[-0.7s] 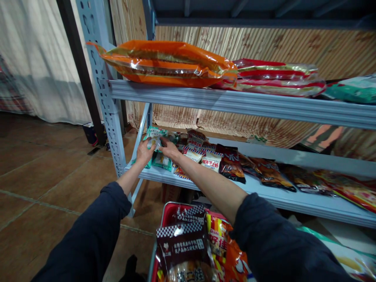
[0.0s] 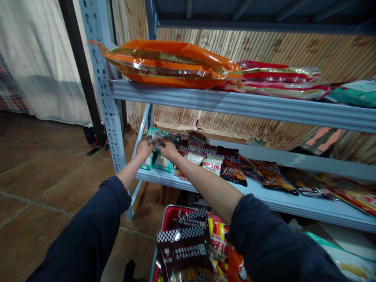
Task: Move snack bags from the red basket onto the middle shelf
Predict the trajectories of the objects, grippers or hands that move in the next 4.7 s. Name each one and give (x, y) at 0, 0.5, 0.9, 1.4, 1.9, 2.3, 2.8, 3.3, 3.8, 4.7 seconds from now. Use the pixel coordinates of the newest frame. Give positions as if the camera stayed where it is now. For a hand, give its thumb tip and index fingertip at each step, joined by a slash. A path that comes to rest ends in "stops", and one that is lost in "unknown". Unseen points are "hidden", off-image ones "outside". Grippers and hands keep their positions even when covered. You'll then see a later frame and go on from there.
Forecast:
left hand: (154, 141)/(151, 136) (150, 145)/(150, 140) (152, 145)/(149, 138) (152, 145)/(150, 137) (151, 146)/(152, 139) (153, 147)/(151, 139) (157, 150)/(153, 138) (158, 154)/(160, 141) (161, 150)/(165, 140) (187, 184)/(193, 178)
right hand: (160, 147)/(157, 140) (158, 154)/(154, 146) (166, 155)/(164, 149) (167, 161)/(164, 155) (168, 165)/(165, 154) (169, 165)/(165, 155) (166, 164)/(166, 150) (168, 162)/(166, 150) (167, 163)/(165, 152) (192, 188)/(186, 185)

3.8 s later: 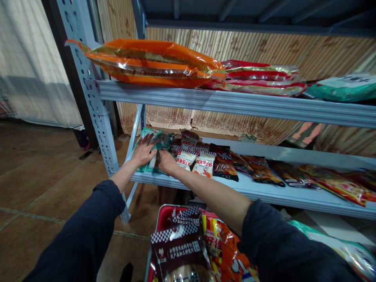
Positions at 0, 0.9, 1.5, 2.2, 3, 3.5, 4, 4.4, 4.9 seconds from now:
teal and white twin snack pack: (332, 248) (332, 248) (332, 248) (332, 248) (302, 254) (316, 253) (359, 226) (333, 205) (297, 214)
left hand: (154, 150)/(157, 140) (179, 183)/(185, 177) outside outside outside outside/(266, 264) (284, 263)/(260, 236) (308, 261)/(263, 214) (275, 218)/(259, 210)
right hand: (160, 163)/(158, 152) (184, 186)/(178, 184) outside (324, 243)/(298, 230) (267, 228)/(263, 225) (282, 222)/(280, 222) (338, 190)/(339, 191) (360, 159)/outside (311, 168)/(310, 180)

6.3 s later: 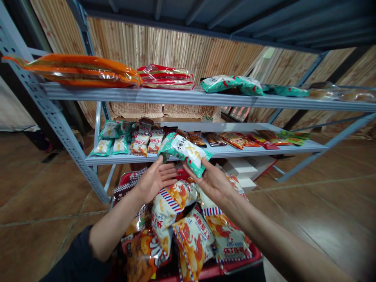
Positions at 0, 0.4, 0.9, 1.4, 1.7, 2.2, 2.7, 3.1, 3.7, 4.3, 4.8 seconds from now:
teal and white twin snack pack: (181, 150) (169, 158) (173, 161) (181, 162) (184, 167) (184, 169) (183, 163) (184, 167) (182, 166) (184, 169) (180, 168)
left hand: (163, 157)/(174, 165) (153, 144)/(157, 140) (166, 145)/(165, 138) (179, 151)/(175, 140) (183, 158)/(181, 147) (186, 151)/(182, 148) (179, 143)/(175, 141) (166, 133)/(164, 127) (163, 130)/(160, 132) (167, 131)/(165, 136) (163, 128)/(161, 134)
right hand: (202, 158)/(198, 154) (194, 179)/(195, 177) (199, 175)/(193, 177) (191, 143)/(185, 145) (188, 133)/(187, 135) (188, 134)/(189, 133) (182, 149)/(180, 147) (181, 153)/(179, 150) (179, 156)/(177, 152) (180, 159)/(178, 154) (178, 160)/(177, 155)

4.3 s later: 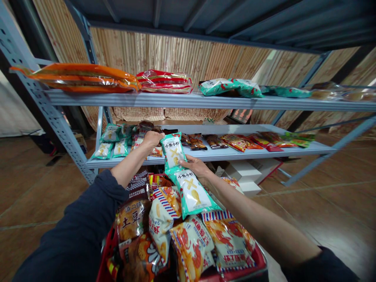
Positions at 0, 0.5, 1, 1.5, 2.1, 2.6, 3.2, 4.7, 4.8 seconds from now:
teal and white twin snack pack: (182, 172) (179, 172) (179, 171) (180, 170) (181, 162) (181, 155) (179, 156) stops
left hand: (166, 135)/(164, 139) (161, 131)/(160, 137) (163, 131)/(158, 136) (162, 133)/(161, 138) (173, 167)/(174, 170) (178, 180)/(179, 174) (173, 189)/(172, 172) (171, 194)/(174, 175) (172, 195)/(174, 176)
right hand: (178, 163)/(177, 158) (176, 163)/(175, 158) (176, 164)/(175, 158) (176, 162)/(176, 156) (181, 152)/(181, 148) (182, 148)/(183, 143) stops

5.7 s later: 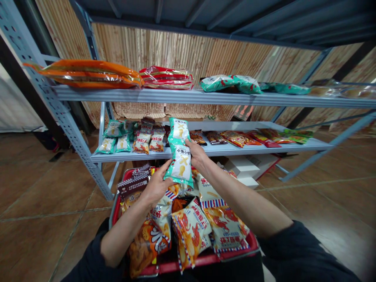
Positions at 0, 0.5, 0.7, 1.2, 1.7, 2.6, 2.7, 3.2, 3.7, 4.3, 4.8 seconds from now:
teal and white twin snack pack: (180, 149) (179, 150) (180, 150) (178, 149) (173, 144) (157, 149) stops
left hand: (178, 180)/(175, 160) (173, 181)/(175, 162) (175, 179)/(175, 161) (174, 164)/(175, 150) (173, 152)/(172, 141) (158, 136)/(161, 136) (158, 136)/(158, 137) (150, 140)/(154, 140) (149, 134)/(148, 134) (147, 128)/(148, 127) (142, 120)/(146, 121)
right hand: (184, 140)/(184, 139) (184, 141)/(184, 141) (184, 141)/(184, 141) (184, 140)/(183, 138) (179, 136)/(178, 130) (165, 141)/(158, 137) (163, 145)/(157, 139) (163, 154)/(160, 153) (164, 164)/(161, 157) (167, 166)/(165, 159) (167, 166)/(165, 158)

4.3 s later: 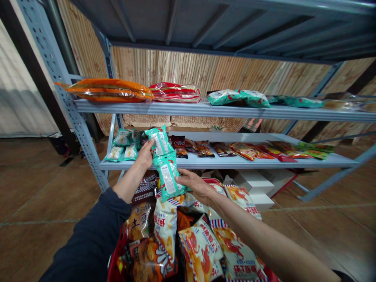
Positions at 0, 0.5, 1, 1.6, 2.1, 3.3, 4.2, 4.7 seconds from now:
teal and white twin snack pack: (164, 159) (163, 159) (167, 161) (171, 166) (171, 168) (173, 167) (176, 167) (172, 160)
left hand: (155, 139)/(156, 139) (151, 131)/(154, 133) (155, 131)/(157, 133) (166, 135)/(166, 135) (168, 135)/(167, 135) (171, 159)/(171, 158) (173, 163)/(174, 162) (171, 154)/(169, 154)
right hand: (175, 179)/(172, 171) (175, 179)/(172, 170) (180, 160)/(174, 163) (178, 133)/(179, 136) (177, 136)/(178, 132) (178, 141)/(179, 146) (180, 146)/(180, 149) (178, 168)/(174, 168)

